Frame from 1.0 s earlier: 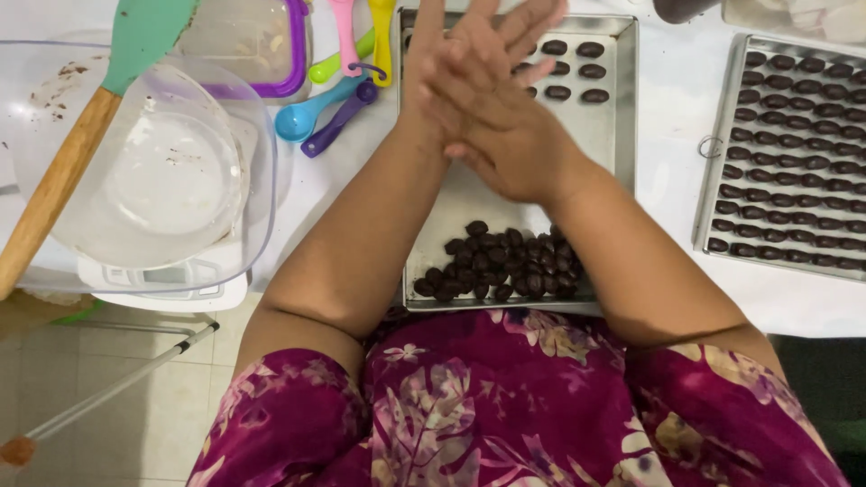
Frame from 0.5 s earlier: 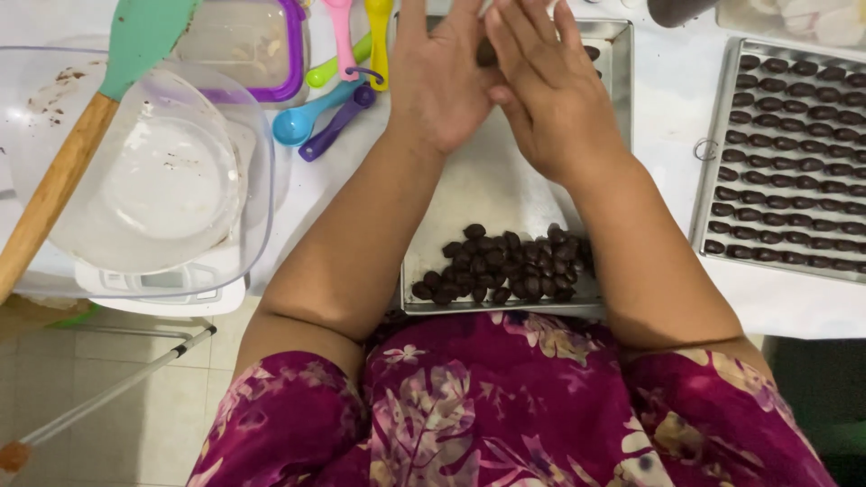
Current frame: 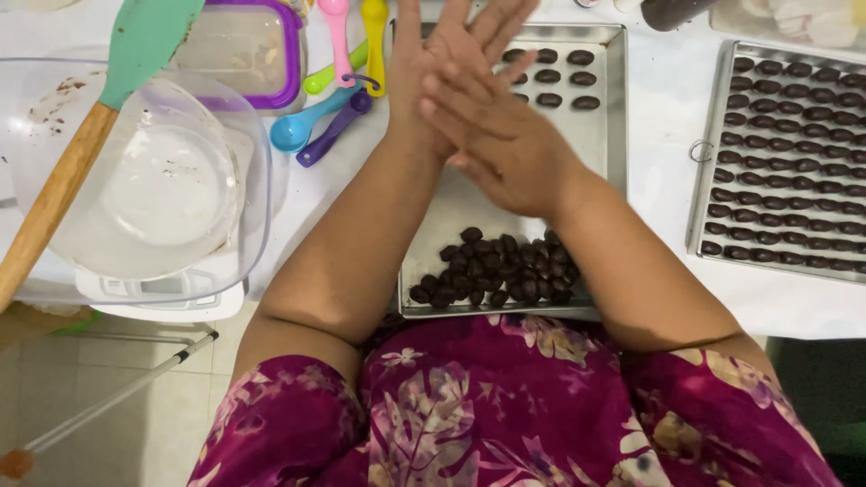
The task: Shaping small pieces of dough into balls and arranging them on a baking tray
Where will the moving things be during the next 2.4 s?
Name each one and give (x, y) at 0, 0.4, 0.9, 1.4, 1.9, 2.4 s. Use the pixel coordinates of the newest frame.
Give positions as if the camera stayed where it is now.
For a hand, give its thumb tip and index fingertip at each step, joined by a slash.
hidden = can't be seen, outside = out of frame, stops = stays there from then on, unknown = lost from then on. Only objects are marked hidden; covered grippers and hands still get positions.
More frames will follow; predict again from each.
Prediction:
right hand: (458, 144)/(436, 96) (454, 154)/(434, 101) (461, 119)/(455, 58) (471, 125)/(463, 63) (455, 161)/(429, 103) (461, 125)/(456, 62)

